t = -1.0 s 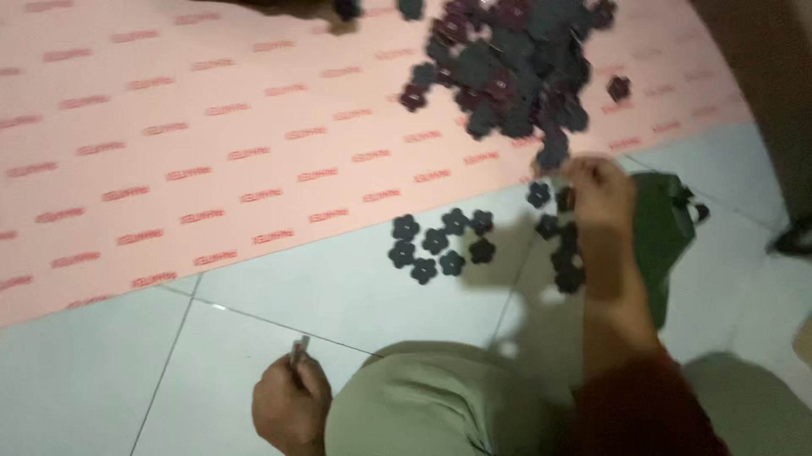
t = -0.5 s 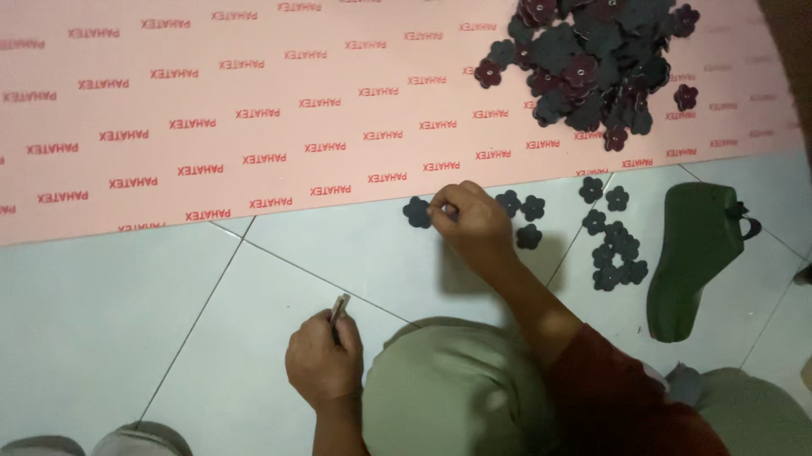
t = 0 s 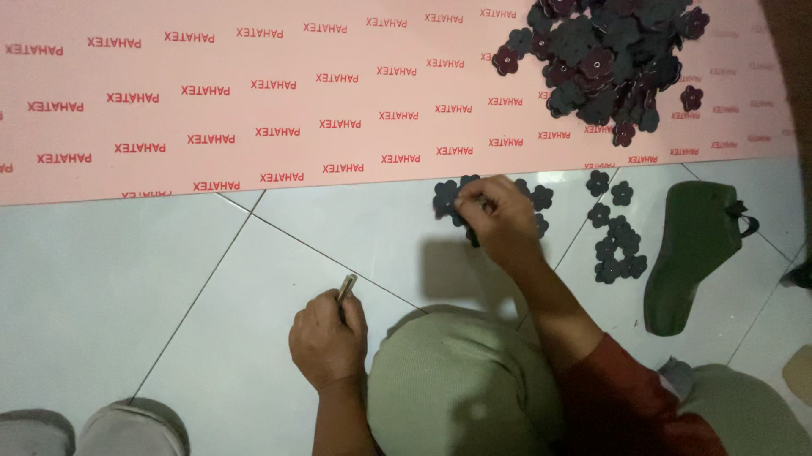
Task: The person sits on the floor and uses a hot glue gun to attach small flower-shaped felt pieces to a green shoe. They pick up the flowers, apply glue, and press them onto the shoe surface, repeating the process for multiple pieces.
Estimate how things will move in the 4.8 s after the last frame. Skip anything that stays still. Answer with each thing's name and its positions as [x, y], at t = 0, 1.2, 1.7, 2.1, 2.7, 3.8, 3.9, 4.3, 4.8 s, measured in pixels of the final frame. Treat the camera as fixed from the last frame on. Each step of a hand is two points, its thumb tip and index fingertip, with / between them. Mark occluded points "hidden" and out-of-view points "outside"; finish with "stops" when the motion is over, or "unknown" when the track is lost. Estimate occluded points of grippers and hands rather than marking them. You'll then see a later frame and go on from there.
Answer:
slim metal hand tool: [345, 290] [342, 290] [334, 292] [322, 295] [325, 297] [323, 297] [318, 297] [311, 300] [310, 301]
small shiny metal tool: [487, 205] hidden hidden [608, 177] [611, 179] [497, 234] hidden hidden hidden
dark felt flower: [447, 206] [428, 239] [420, 226] stops
dark felt flower with maroon side: [623, 132] [623, 132] [623, 132] [623, 132] [592, 154] [436, 252] stops
dark felt flower: [647, 119] [647, 119] [647, 119] [647, 119] [647, 119] [647, 119] [647, 119] [642, 124] [652, 144]
left hand: [345, 297]/[338, 303] [340, 298]/[335, 306] [333, 298]/[326, 303] [324, 299]/[316, 306] [327, 299]/[320, 307] [329, 299]/[319, 307] [324, 300]/[316, 312] [315, 298]/[312, 312] [314, 303]/[314, 317]
right hand: [459, 201]/[463, 197] [439, 215]/[442, 212] [427, 232]/[427, 229] [595, 159]/[601, 151] [591, 171]/[594, 169] [475, 229]/[479, 227] [540, 182]/[547, 178] [625, 134]/[652, 111] [631, 144]/[653, 136]

